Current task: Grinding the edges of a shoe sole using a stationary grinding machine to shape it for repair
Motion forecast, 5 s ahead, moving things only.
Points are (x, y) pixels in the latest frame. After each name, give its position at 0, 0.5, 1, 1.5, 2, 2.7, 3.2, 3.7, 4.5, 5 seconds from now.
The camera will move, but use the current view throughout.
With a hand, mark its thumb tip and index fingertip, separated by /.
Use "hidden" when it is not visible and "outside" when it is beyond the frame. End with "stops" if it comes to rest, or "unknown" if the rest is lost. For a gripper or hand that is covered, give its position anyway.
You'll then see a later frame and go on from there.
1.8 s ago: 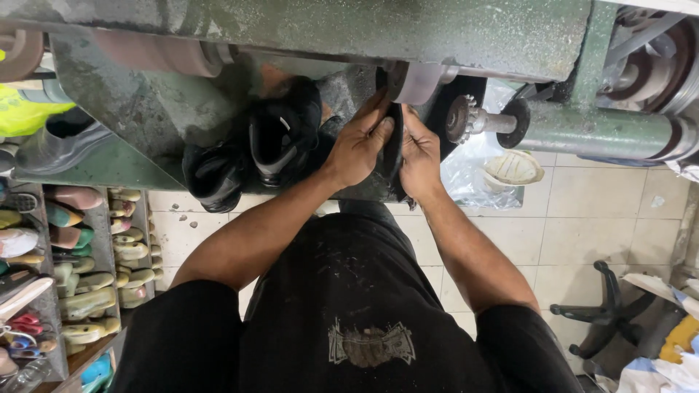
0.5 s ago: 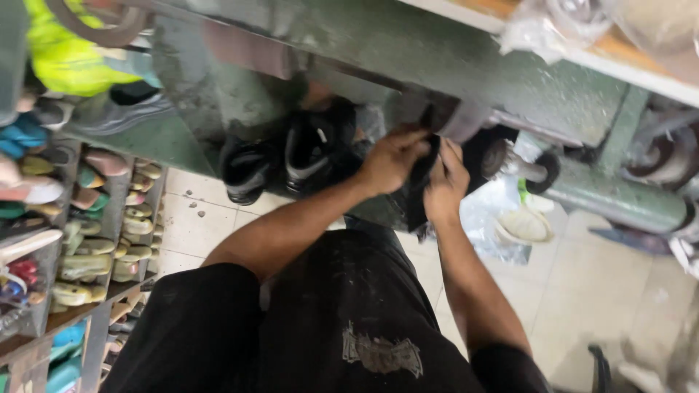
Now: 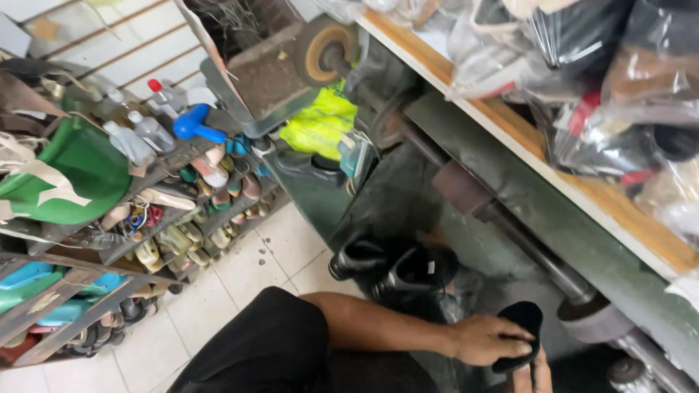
black shoe sole: (522, 333) (523, 337) (541, 338) (556, 336) (545, 333) (558, 340) (537, 332) (550, 344) (542, 333) (532, 330)
left hand: (523, 344)/(533, 342) (521, 350)/(532, 346) (522, 366)/(539, 350) (537, 356)/(554, 338) (534, 340)/(548, 324) (532, 358)/(550, 340) (524, 337)/(537, 323) (527, 378)/(545, 349) (531, 336)/(545, 322) (529, 326)/(537, 315)
right hand: (524, 357)/(528, 342) (517, 371)/(527, 356) (529, 370)/(542, 354) (538, 360)/(554, 344) (534, 348)/(548, 335) (536, 367)/(563, 349) (531, 352)/(550, 337) (529, 385)/(557, 360) (536, 344)/(551, 329) (534, 331)/(541, 317)

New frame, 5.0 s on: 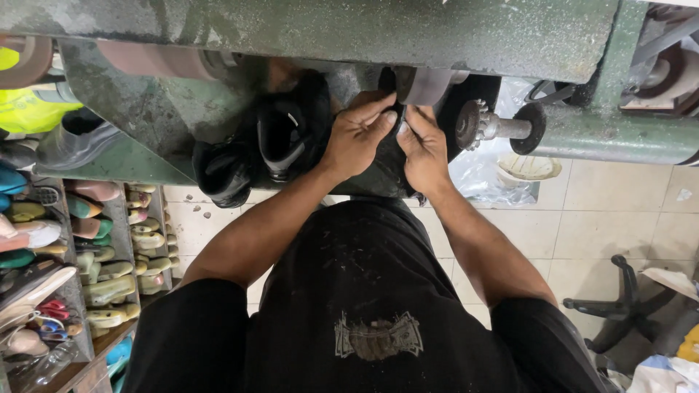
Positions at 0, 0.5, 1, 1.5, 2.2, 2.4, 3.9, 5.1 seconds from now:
black shoe sole: (398, 118) (405, 131) (404, 120) (396, 129) (410, 144) (403, 140) (394, 150) (405, 150)
left hand: (394, 116)/(395, 94) (400, 175)/(405, 144) (395, 140)/(399, 112) (392, 118)/(393, 92) (402, 153)/(407, 118) (396, 136)/(401, 105) (395, 128)/(397, 102) (395, 161)/(404, 124)
right hand: (397, 122)/(396, 97) (405, 182)/(414, 142) (402, 144)/(408, 113) (404, 118)/(406, 92) (411, 153)/(414, 116) (409, 141)/(411, 112) (406, 134)/(409, 106) (405, 167)/(413, 131)

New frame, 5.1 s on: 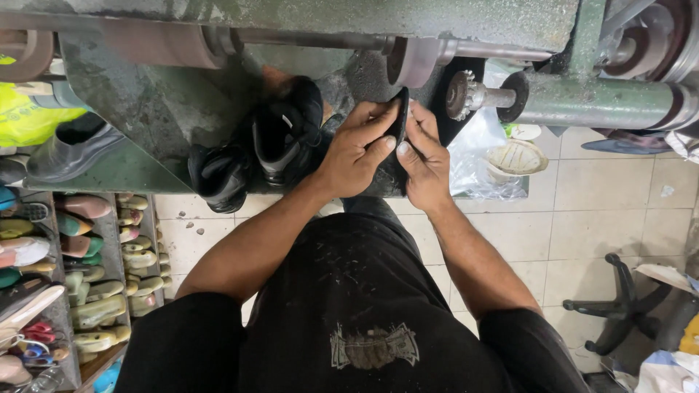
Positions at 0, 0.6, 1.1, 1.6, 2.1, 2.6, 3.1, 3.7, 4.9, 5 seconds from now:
black shoe sole: (399, 127) (381, 143) (373, 144) (380, 149) (388, 142) (384, 148) (380, 149) (388, 185) (388, 126) (387, 140)
left hand: (390, 138)/(396, 100) (385, 110)/(385, 80) (388, 78)/(388, 64) (386, 131)/(391, 98) (386, 141)/(392, 106) (387, 104)/(386, 77) (384, 80)/(392, 81) (390, 143)/(393, 108) (379, 69)/(383, 52) (379, 71)/(380, 51)
right hand: (400, 144)/(406, 109) (395, 120)/(398, 95) (393, 87)/(387, 81) (392, 131)/(399, 99) (395, 143)/(402, 107) (396, 102)/(399, 79) (399, 101)/(401, 119) (401, 142)/(406, 111) (402, 61)/(386, 64) (405, 72)/(385, 76)

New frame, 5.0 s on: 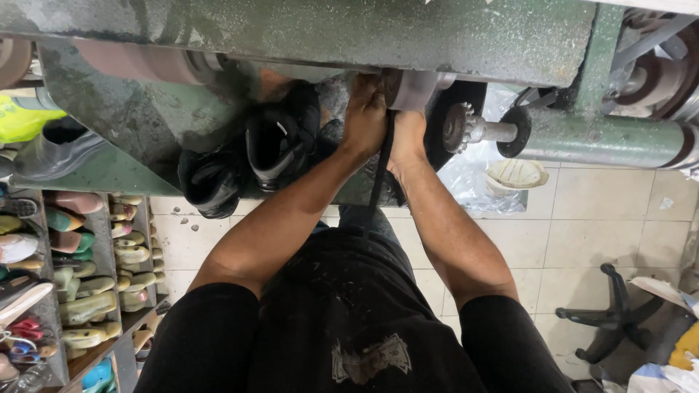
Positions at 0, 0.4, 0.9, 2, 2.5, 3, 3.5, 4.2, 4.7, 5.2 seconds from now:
black shoe sole: (384, 155) (380, 199) (382, 215) (392, 159) (388, 183) (380, 220) (385, 206) (389, 143) (385, 130) (388, 146)
left hand: (379, 84)/(381, 62) (383, 126)/(394, 114) (385, 155)/(392, 123) (384, 75)/(393, 64) (384, 100)/(392, 88) (383, 158)/(387, 127) (369, 306)/(370, 216) (405, 207)/(388, 124) (407, 180)/(386, 100) (401, 213)/(392, 123)
right hand: (406, 87)/(385, 88) (394, 125)/(379, 120) (391, 149)/(388, 129) (389, 78)/(380, 74) (386, 100)/(378, 93) (385, 155)/(387, 134) (386, 184)/(387, 164) (394, 97)/(392, 99) (394, 94)/(384, 93) (383, 110)/(392, 97)

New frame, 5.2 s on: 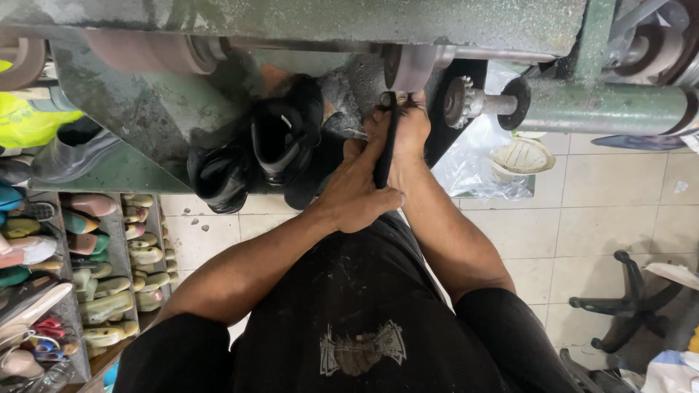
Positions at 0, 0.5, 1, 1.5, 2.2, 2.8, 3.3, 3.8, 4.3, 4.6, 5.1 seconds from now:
black shoe sole: (389, 136) (401, 156) (397, 156) (400, 145) (395, 135) (399, 152) (396, 140) (396, 131) (395, 126) (399, 134) (389, 119)
left hand: (403, 200)/(391, 113) (398, 253)/(397, 155) (369, 172)/(399, 139) (395, 149)/(398, 114) (391, 124)/(398, 90) (392, 188)/(398, 137) (390, 154)/(395, 107) (396, 138)/(397, 96) (393, 126)/(391, 94) (398, 160)/(398, 106) (386, 113)/(388, 87)
right hand: (383, 102)/(391, 89) (400, 120)/(406, 111) (412, 119)/(409, 112) (417, 128)/(406, 112) (402, 114)/(401, 89) (403, 178)/(408, 137) (402, 146)/(405, 103) (405, 131)/(405, 101) (403, 120)/(393, 96) (408, 144)/(404, 103) (399, 110)/(383, 104)

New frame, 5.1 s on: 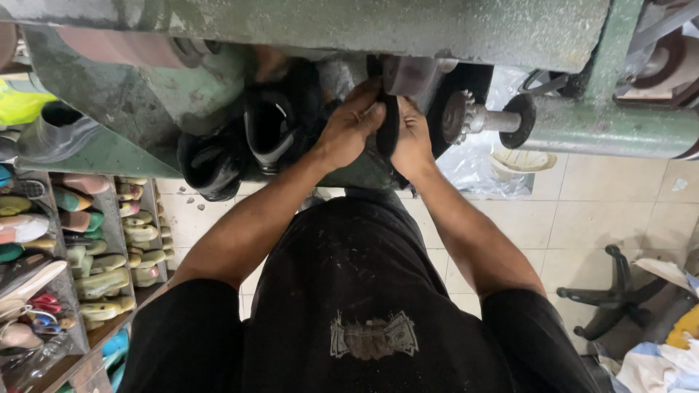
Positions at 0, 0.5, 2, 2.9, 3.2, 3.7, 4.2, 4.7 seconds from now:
black shoe sole: (388, 118) (395, 148) (394, 141) (392, 118) (388, 117) (393, 123) (389, 112) (390, 113)
left hand: (384, 113)/(388, 85) (388, 192)/(389, 144) (389, 191)/(390, 133) (387, 144)/(389, 100) (383, 129)/(388, 94) (388, 158)/(392, 112) (382, 126)/(387, 89) (383, 125)/(386, 88)
right hand: (399, 109)/(382, 101) (404, 188)/(403, 153) (402, 188)/(406, 141) (392, 150)/(393, 107) (389, 135)/(390, 101) (396, 165)/(398, 117) (396, 133)/(393, 96) (394, 133)/(387, 102)

